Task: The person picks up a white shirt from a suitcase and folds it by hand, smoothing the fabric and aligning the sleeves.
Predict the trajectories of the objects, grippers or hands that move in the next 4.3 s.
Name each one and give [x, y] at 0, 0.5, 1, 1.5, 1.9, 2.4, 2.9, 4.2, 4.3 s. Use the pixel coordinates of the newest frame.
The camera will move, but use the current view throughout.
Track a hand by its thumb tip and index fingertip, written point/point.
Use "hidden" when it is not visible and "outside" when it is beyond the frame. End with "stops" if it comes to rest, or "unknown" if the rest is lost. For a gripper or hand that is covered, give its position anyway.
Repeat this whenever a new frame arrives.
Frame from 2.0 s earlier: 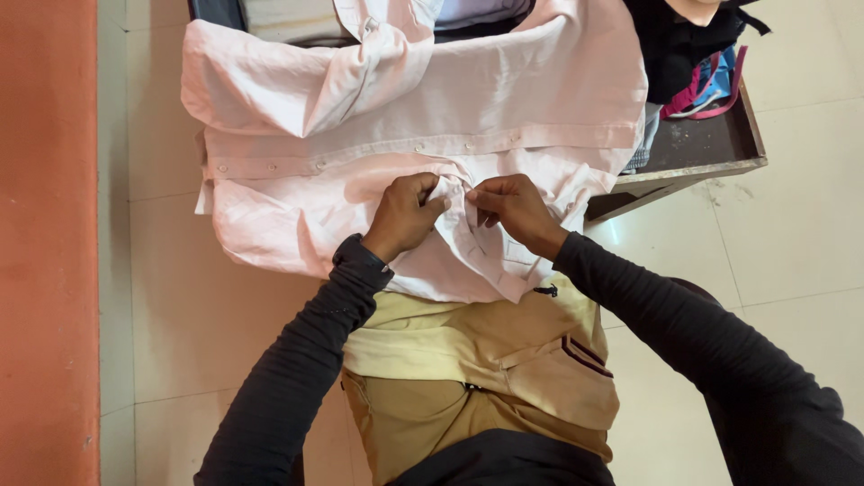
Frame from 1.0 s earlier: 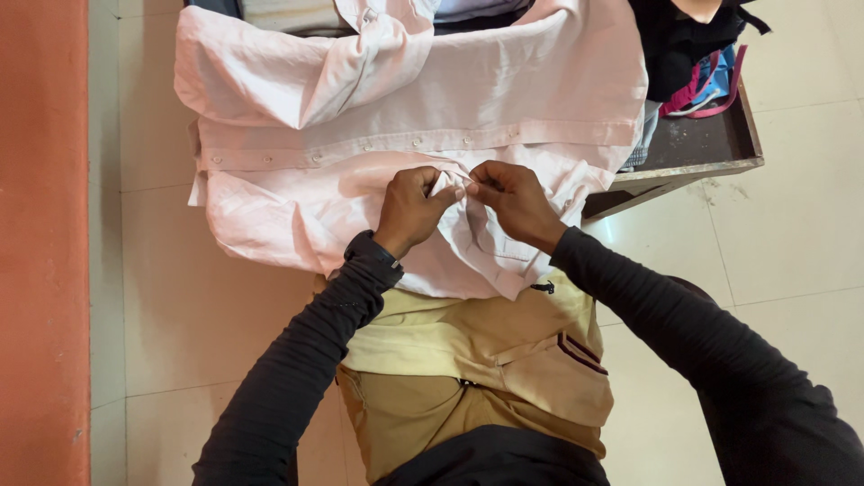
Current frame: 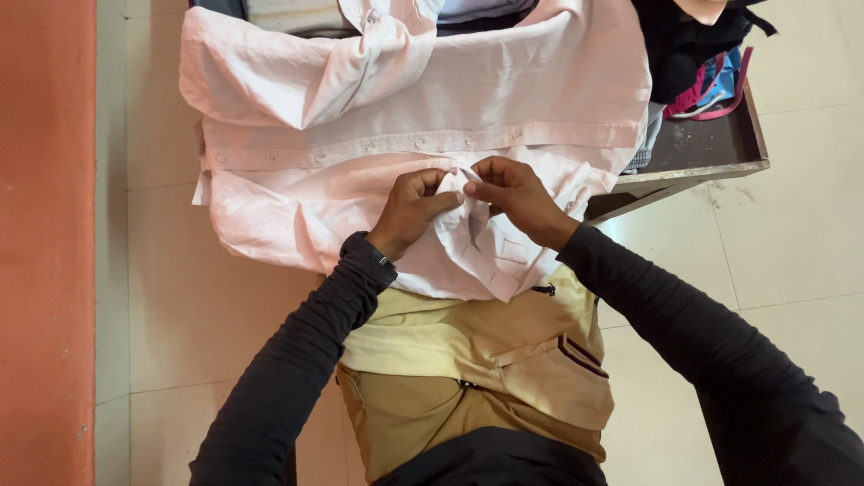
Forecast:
white button-up shirt: [427, 142] [427, 143] [430, 143] [427, 143] [429, 139] [438, 146] [434, 144] [479, 133] [480, 131]
left hand: [458, 196]/[462, 194] [453, 182]/[440, 192] [438, 192]/[431, 159] [439, 174]/[409, 182] [422, 156]/[400, 165] [405, 209]/[395, 200] [337, 166]/[316, 170] [379, 211]/[354, 232] [364, 199]/[345, 214]
right hand: [473, 186]/[472, 184] [493, 157]/[492, 173] [481, 168]/[484, 188] [463, 200]/[467, 173] [489, 185]/[483, 171] [586, 107]/[594, 90] [520, 219]/[515, 168] [717, 106]/[733, 85] [685, 103]/[701, 72]

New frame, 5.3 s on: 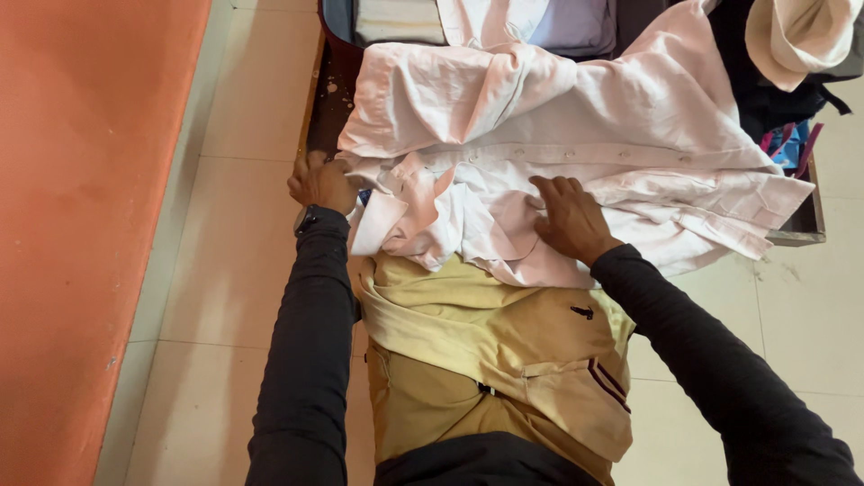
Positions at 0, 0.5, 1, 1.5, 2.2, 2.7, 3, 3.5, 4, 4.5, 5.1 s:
white button-up shirt: [553, 159] [562, 165] [586, 159] [578, 159] stops
left hand: [362, 181]/[349, 171] [376, 128]/[371, 147] [501, 183]/[476, 190] [464, 167]/[472, 155] [514, 208]/[511, 201] [503, 214]/[503, 207] [506, 215]/[508, 207] [502, 221]/[503, 216] [505, 216]/[503, 212] [519, 215]/[508, 215] [504, 206]/[504, 199]
right hand: [544, 219]/[535, 181] [574, 231]/[580, 230] [509, 215]/[510, 193] [535, 191]/[536, 210] [518, 201]/[523, 198] [522, 203]/[525, 193] [520, 208]/[517, 201] [522, 213]/[527, 207] [523, 208]/[528, 208] [529, 203]/[523, 209] [519, 199]/[519, 203]

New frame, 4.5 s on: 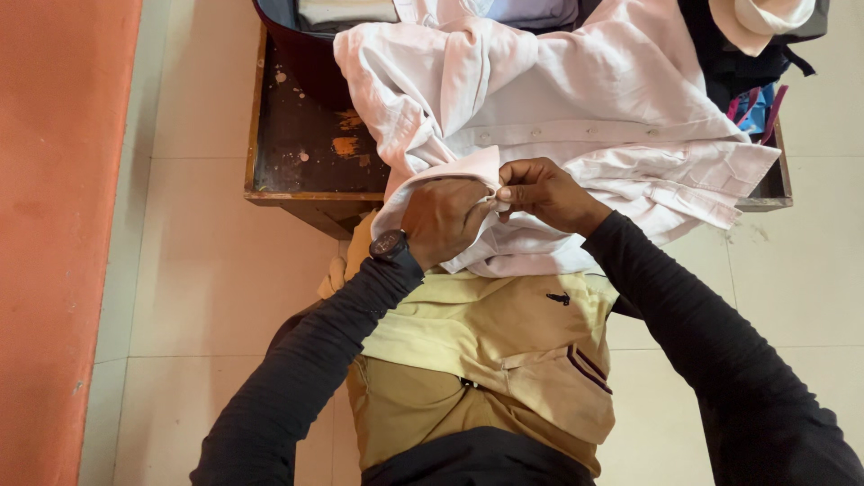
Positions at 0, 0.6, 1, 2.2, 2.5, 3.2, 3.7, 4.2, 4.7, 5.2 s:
left hand: [491, 203]/[481, 204] [475, 195]/[475, 188] [472, 197]/[474, 196] [473, 194]/[475, 203] [478, 182]/[468, 197] [475, 187]/[483, 192] [477, 191]/[486, 195] [501, 220]/[484, 194] [482, 207]/[475, 190] [473, 194]/[467, 177]
right hand: [503, 189]/[497, 195] [491, 186]/[492, 190] [496, 186]/[492, 192] [483, 209]/[482, 188] [492, 179]/[500, 183] [490, 196]/[493, 187] [490, 204]/[486, 194] [485, 222]/[481, 212] [486, 214]/[482, 180] [494, 190]/[487, 179]

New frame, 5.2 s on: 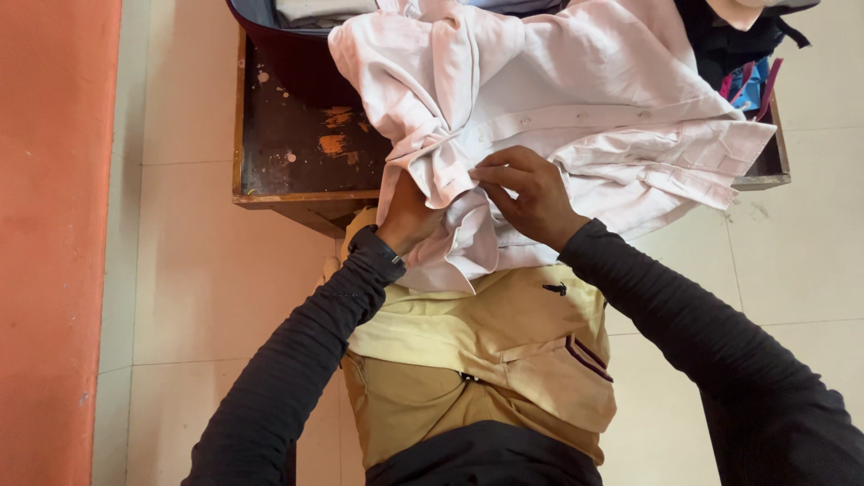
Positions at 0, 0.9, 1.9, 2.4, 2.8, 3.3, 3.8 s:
left hand: [463, 188]/[456, 171] [470, 180]/[466, 165] [485, 207]/[469, 173] [472, 195]/[472, 179] [472, 191]/[468, 175] [476, 187]/[467, 182] [472, 191]/[466, 186]
right hand: [483, 184]/[475, 172] [484, 179]/[487, 170] [501, 162]/[498, 161] [474, 203]/[485, 168] [490, 172]/[495, 168] [486, 182]/[494, 177] [481, 208]/[493, 192]

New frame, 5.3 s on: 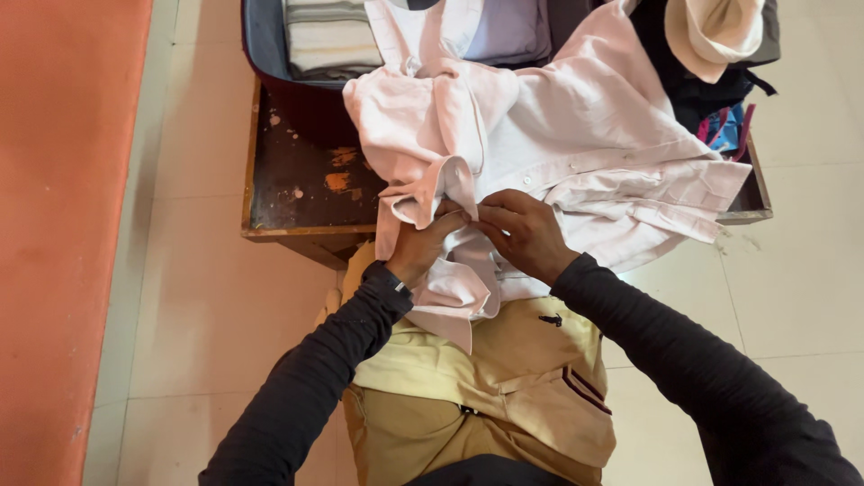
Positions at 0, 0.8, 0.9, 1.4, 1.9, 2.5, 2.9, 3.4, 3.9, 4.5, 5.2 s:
right hand: [478, 223]/[481, 213] [507, 182]/[508, 186] [507, 184]/[506, 184] [491, 229]/[493, 197] [480, 224]/[476, 213] [480, 219]/[481, 216] [480, 220]/[484, 209] [492, 212]/[489, 204] [489, 217]/[488, 212] [491, 215]/[488, 207] [500, 192]/[508, 180]

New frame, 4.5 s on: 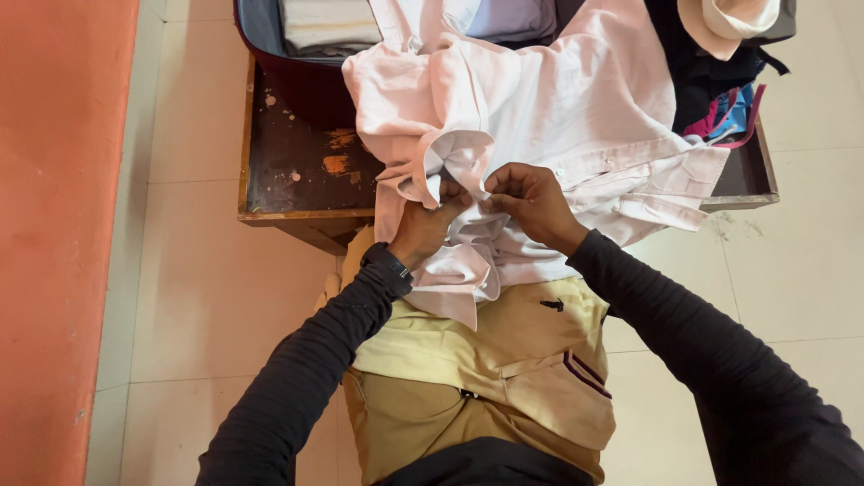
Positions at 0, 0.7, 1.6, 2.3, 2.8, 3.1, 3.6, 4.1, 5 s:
white button-up shirt: [525, 150] [522, 148] [514, 149] [509, 150] [507, 148] [508, 145] [504, 146] [504, 146] [496, 146]
left hand: [467, 201]/[469, 196] [461, 202]/[463, 208] [466, 205]/[464, 200] [477, 204]/[475, 205] [474, 198]/[466, 188] [474, 200]/[472, 189] [465, 194]/[461, 183] [467, 203]/[466, 192] [461, 196]/[458, 182]
right hand: [490, 199]/[488, 190] [500, 174]/[508, 162] [495, 192]/[494, 182] [494, 195]/[494, 186] [491, 194]/[490, 182] [489, 199]/[495, 188] [488, 194]/[485, 182] [490, 200]/[492, 185] [497, 197]/[497, 186]

